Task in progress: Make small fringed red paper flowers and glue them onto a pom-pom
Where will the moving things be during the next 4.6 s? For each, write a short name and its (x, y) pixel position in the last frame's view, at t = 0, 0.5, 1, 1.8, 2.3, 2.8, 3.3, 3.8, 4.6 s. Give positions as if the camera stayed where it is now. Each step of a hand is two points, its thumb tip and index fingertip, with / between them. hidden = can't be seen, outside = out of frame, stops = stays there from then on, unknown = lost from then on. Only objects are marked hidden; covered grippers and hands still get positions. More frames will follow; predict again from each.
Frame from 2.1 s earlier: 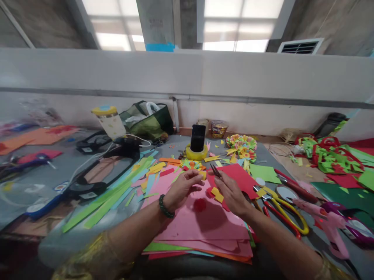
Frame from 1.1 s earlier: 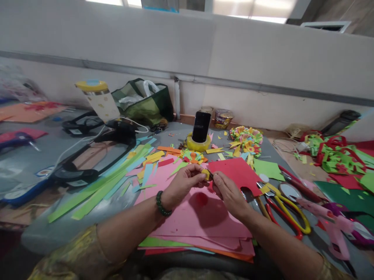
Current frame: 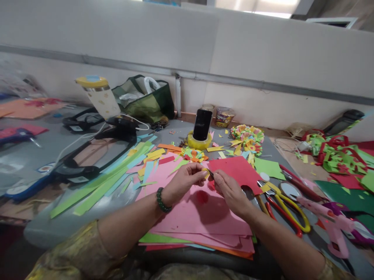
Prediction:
left hand: (213, 173)/(204, 175) (214, 173)/(204, 176) (215, 177)/(206, 178) (215, 178)/(206, 180) (214, 178)/(206, 182) (212, 179)/(206, 184) (212, 179)/(206, 184) (213, 177)/(204, 182) (214, 181)/(204, 184)

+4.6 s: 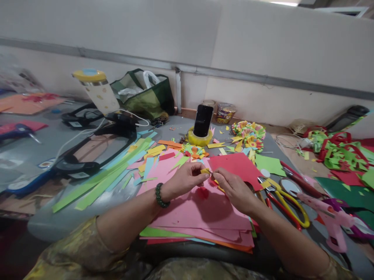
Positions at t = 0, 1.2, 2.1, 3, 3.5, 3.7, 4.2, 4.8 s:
left hand: (215, 177)/(205, 180) (214, 177)/(205, 179) (215, 174)/(207, 176) (214, 174)/(207, 178) (213, 174)/(206, 179) (213, 176)/(206, 180) (211, 180)/(204, 182) (207, 183)/(202, 185)

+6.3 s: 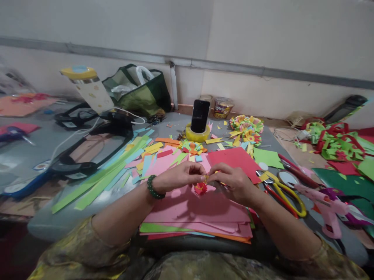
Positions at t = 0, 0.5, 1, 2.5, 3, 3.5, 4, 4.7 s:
small dark thread snips: (220, 187) (221, 185) (224, 174) (227, 163) (227, 164) (227, 164) (228, 162) (230, 161)
small yellow paper piece: (206, 179) (205, 177) (205, 175) (209, 171) stops
left hand: (212, 181)/(205, 183) (211, 180)/(210, 181) (207, 183)/(213, 184) (212, 173)/(207, 174) (211, 173)/(206, 177) (209, 172)/(205, 178) (212, 171)/(206, 173) (203, 171)/(209, 176)
right hand: (214, 181)/(205, 184) (211, 179)/(206, 180) (206, 174)/(210, 178) (208, 170)/(218, 169) (210, 170)/(219, 170) stops

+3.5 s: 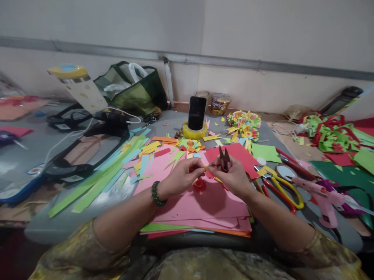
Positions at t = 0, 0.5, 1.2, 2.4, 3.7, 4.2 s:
small dark thread snips: (224, 160) (226, 158) (227, 157) (225, 161) (212, 166) (217, 154)
left hand: (207, 170)/(203, 175) (210, 168)/(204, 171) (200, 168)/(207, 173) (213, 170)/(206, 171) (208, 168)/(203, 169) (210, 167)/(203, 167)
right hand: (208, 167)/(217, 166) (207, 166)/(218, 165) (208, 165)/(217, 167) (208, 168)/(217, 166) (210, 164)/(214, 170) (213, 158)/(216, 166)

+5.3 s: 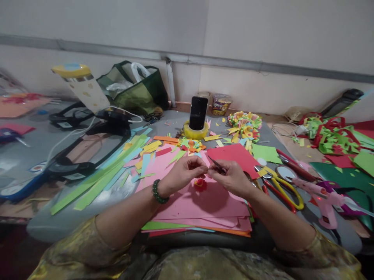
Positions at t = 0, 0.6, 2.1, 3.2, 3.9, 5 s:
small dark thread snips: (217, 166) (211, 162) (222, 162) (222, 162) (221, 174) (224, 161)
left hand: (214, 171)/(206, 172) (210, 165)/(204, 164) (212, 169)/(207, 168) (211, 167)/(206, 169) (214, 173)/(207, 178) (212, 174)/(211, 172)
right hand: (209, 171)/(212, 177) (213, 159)/(215, 170) (208, 166)/(211, 170) (209, 166)/(210, 169) (210, 175)/(208, 177) (206, 166)/(212, 171)

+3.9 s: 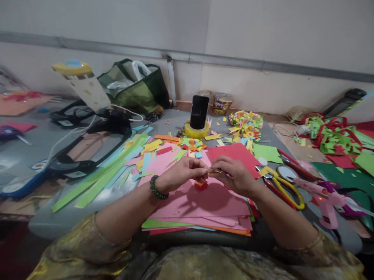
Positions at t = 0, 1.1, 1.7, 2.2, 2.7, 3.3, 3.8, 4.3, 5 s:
small dark thread snips: (222, 173) (225, 160) (225, 160) (225, 160) (228, 158) (224, 160) stops
small yellow paper piece: (207, 173) (211, 170) (211, 170) (211, 169) (209, 166) (208, 165) (206, 164) (207, 167) (209, 167)
left hand: (215, 171)/(208, 177) (213, 173)/(212, 171) (212, 173)/(212, 170) (214, 172)/(212, 171) (214, 166)/(209, 168) (214, 168)/(209, 169) (213, 161)/(203, 168) (215, 164)/(206, 170) (214, 170)/(207, 170)
right hand: (211, 174)/(209, 176) (207, 165)/(213, 170) (209, 165)/(212, 170) (210, 165)/(211, 169) (212, 162)/(212, 166) (208, 166)/(211, 170) (210, 163)/(209, 171) (209, 167)/(212, 172) (209, 163)/(212, 168)

